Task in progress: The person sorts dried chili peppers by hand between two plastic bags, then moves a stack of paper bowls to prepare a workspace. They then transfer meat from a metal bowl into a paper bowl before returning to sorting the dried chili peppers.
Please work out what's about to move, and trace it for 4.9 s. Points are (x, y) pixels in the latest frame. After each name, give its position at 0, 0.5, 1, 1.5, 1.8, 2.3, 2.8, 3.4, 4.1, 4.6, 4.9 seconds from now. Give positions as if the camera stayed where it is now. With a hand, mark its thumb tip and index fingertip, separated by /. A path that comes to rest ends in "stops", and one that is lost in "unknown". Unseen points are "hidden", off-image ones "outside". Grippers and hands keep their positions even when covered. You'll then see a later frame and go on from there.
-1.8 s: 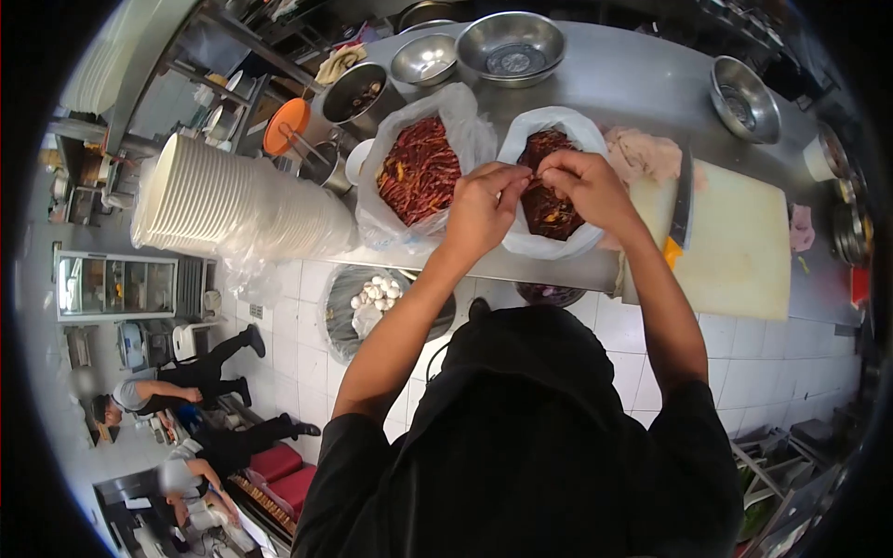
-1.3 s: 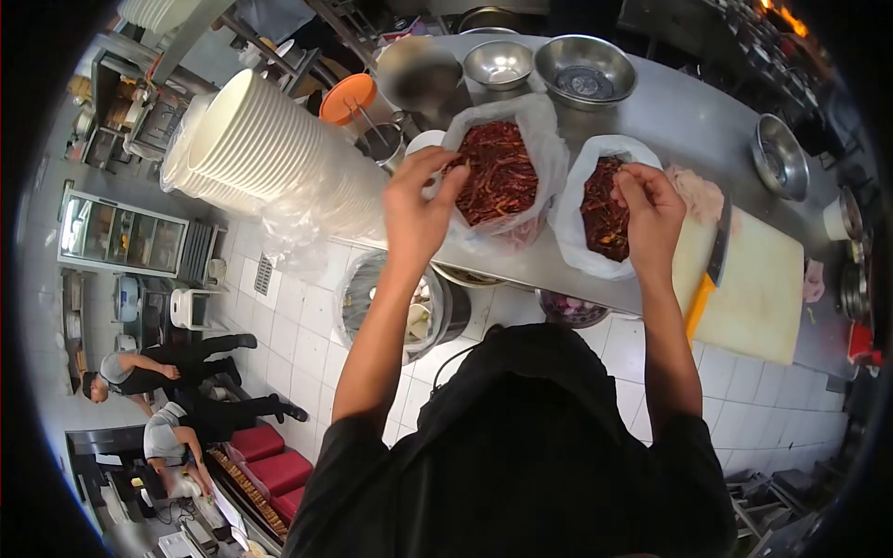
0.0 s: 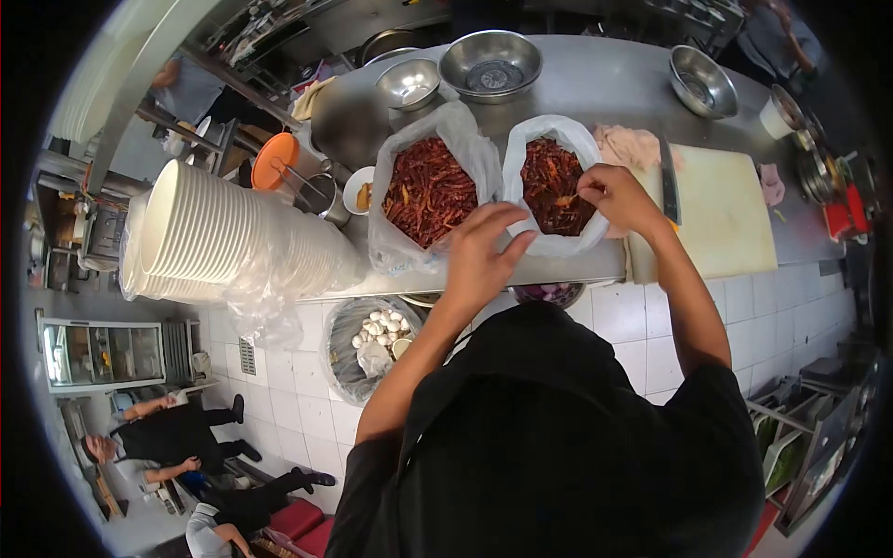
dried orange chili pepper: (575, 194) (547, 182) (518, 190) (440, 193) stops
dried red chili pepper: hidden hidden hidden hidden hidden hidden hidden (558, 180) (493, 209) hidden hidden
left hand: (527, 235)/(523, 212) (545, 187)/(542, 173) (523, 194)/(518, 185) (449, 200)/(443, 184) (326, 265)/(315, 249) (342, 355)/(337, 345) (428, 301)/(424, 290) (552, 192)/(547, 175) (488, 214)/(488, 206) (451, 219)/(457, 210) (398, 220)/(399, 204)
right hand: (587, 191)/(582, 190) (570, 178)/(565, 180) (531, 186)/(526, 182) (530, 181)/(527, 179) (454, 210)/(450, 201) (493, 256)/(482, 249) (582, 204)/(582, 201) (570, 181)/(563, 177) (500, 207)/(496, 211) (520, 217)/(516, 214) (512, 213)/(510, 205)

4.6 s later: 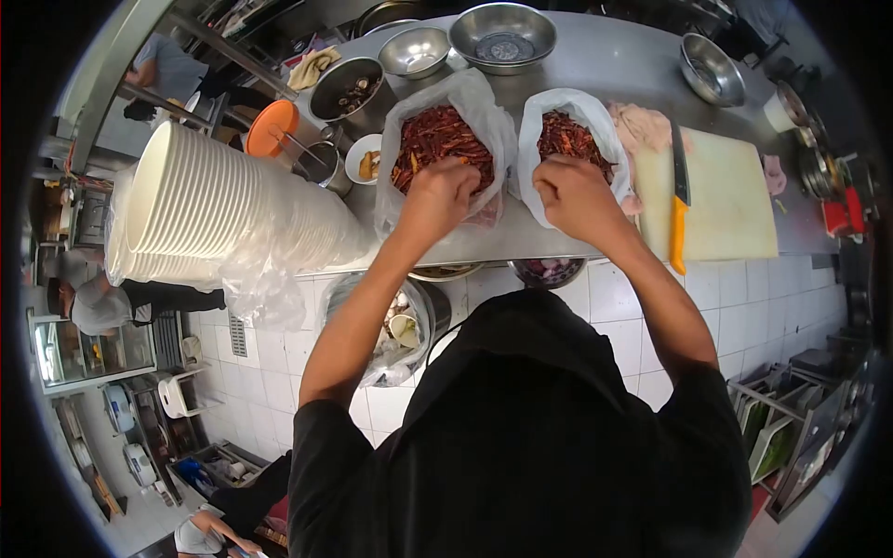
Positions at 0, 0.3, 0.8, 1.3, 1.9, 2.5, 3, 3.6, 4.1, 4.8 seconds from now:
dried red chili pepper: hidden hidden hidden (611, 162) (579, 162) (505, 191) (456, 253) (260, 369) hidden hidden
left hand: (470, 187)/(476, 178) (418, 185)/(420, 168) (336, 305)/(328, 292) (415, 278)/(411, 264) (569, 173)/(563, 166) (504, 211)/(502, 194) (450, 263)/(452, 252) (263, 376)/(253, 369) (440, 189)/(433, 172) (474, 190)/(465, 171)
right hand: (545, 187)/(541, 184) (542, 181)/(540, 173) (414, 297)/(409, 292) (622, 169)/(615, 160) (591, 165)/(583, 161) (529, 194)/(516, 184) (466, 253)/(457, 247) (333, 346)/(318, 339) (506, 269)/(502, 255) (600, 156)/(596, 148)

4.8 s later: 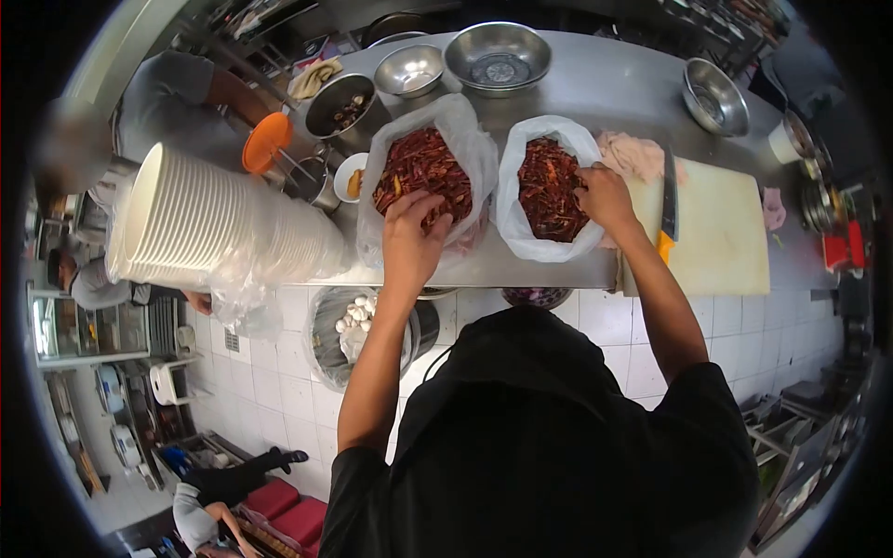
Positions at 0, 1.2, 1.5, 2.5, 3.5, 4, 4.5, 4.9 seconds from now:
dried red chili pepper: hidden hidden hidden hidden hidden (505, 211) (465, 249) (439, 276)
left hand: (445, 221)/(437, 201) (476, 256)/(476, 246) (477, 258)/(482, 253) (350, 251)/(344, 236) (363, 307)/(357, 294) (485, 262)/(490, 234) (457, 261)/(454, 246) (431, 285)/(433, 273)
right hand: (583, 187)/(580, 179) (498, 256)/(496, 248) (493, 256)/(487, 254) (491, 188)/(490, 181) (546, 220)/(538, 213) (518, 213)/(512, 214) (482, 248)/(476, 243) (450, 273)/(447, 270)

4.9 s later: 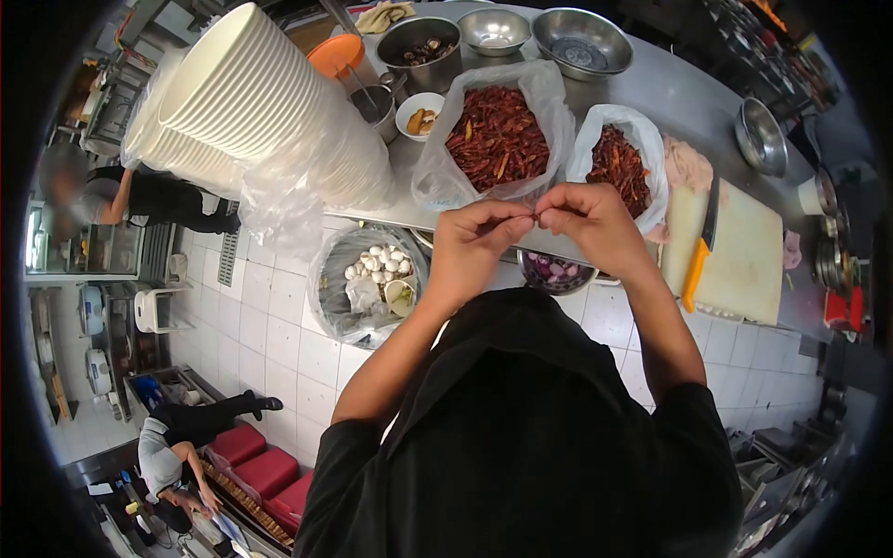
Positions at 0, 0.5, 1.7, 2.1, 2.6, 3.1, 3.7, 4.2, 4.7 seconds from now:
dried red chili pepper: (532, 218) (322, 262) hidden hidden hidden hidden hidden hidden hidden
dried red chili pepper: hidden hidden hidden (627, 175) (550, 174) (522, 204) (525, 180) hidden hidden
left hand: (523, 225)/(526, 214) (318, 267)/(314, 255) (557, 208)/(553, 184) (589, 212)/(584, 200) (558, 184)/(554, 176) (518, 212)/(521, 194) (529, 190)/(529, 171) (387, 138)/(377, 116) (356, 236)/(354, 221)
right hand: (543, 217)/(538, 214) (381, 246)/(377, 233) (613, 171)/(617, 171) (637, 191)/(637, 181) (579, 212)/(578, 192) (549, 204)/(542, 194) (588, 183)/(576, 183) (608, 153)/(606, 144) (534, 217)/(535, 213)

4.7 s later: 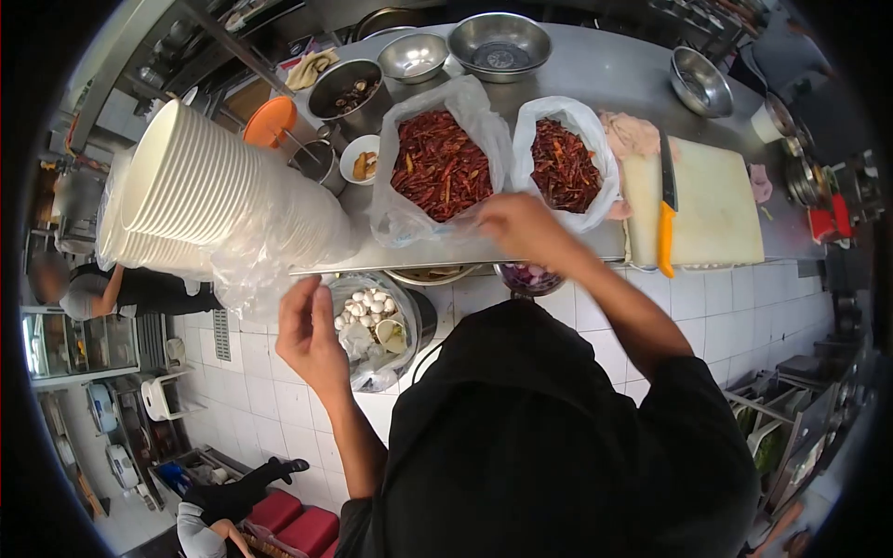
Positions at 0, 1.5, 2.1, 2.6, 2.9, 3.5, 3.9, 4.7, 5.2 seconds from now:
dried red chili pepper: hidden hidden hidden (573, 174) (560, 185) (538, 180) (538, 192) hidden hidden
left hand: (320, 294)/(315, 280) (536, 224)/(504, 188) (532, 236)/(517, 201) (540, 208)/(538, 183) (545, 195)/(551, 179) (532, 187)/(532, 176) (534, 196)/(534, 189) (344, 178)/(325, 149) (320, 320)/(313, 309)
right hand: (485, 231)/(486, 227) (542, 174)/(541, 170) (536, 167)/(541, 162) (576, 173)/(578, 173) (574, 186)/(569, 183) (546, 181)/(542, 179) (547, 193)/(540, 192) (390, 308)/(368, 294) (551, 157)/(550, 152)

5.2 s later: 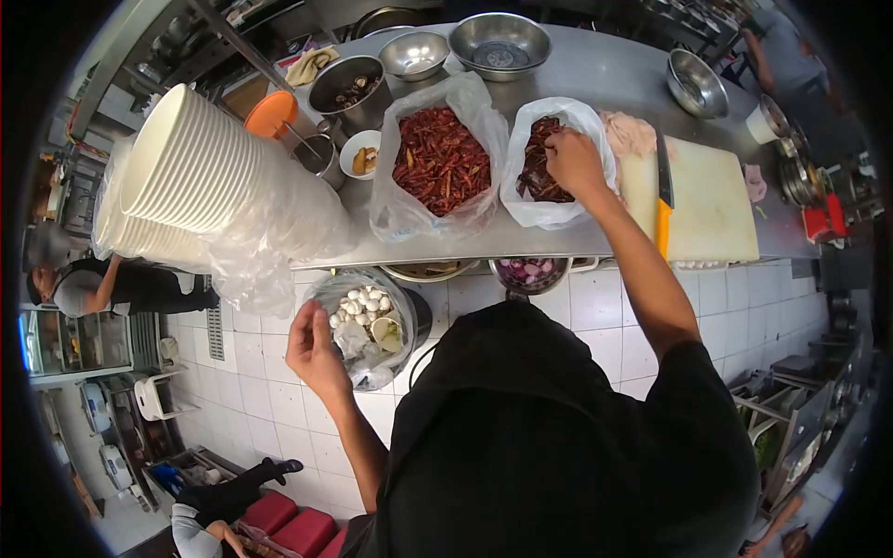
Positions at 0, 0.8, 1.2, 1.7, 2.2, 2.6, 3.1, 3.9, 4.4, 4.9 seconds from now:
dried red chili pepper: hidden (551, 146) (548, 156) (524, 178) hidden hidden hidden hidden hidden hidden
dried red chili pepper: hidden hidden hidden hidden hidden hidden hidden (587, 137) (525, 162) (479, 191)
left hand: (319, 312)/(312, 301) (543, 168)/(538, 145) (543, 162)/(540, 150) (514, 175)/(521, 171) (424, 151)/(416, 130) (299, 210)/(284, 181) (338, 293)/(330, 279) (433, 236)/(430, 219) (512, 182)/(506, 174) (475, 204)/(472, 191)
right hand: (551, 154)/(550, 149) (573, 147)/(563, 141) (563, 162)/(555, 155) (539, 177)/(534, 176) (541, 185)/(538, 179) (380, 331)/(358, 328) (568, 128)/(558, 119) (587, 141)/(581, 136) (543, 155)/(536, 149) (502, 191)/(487, 177)

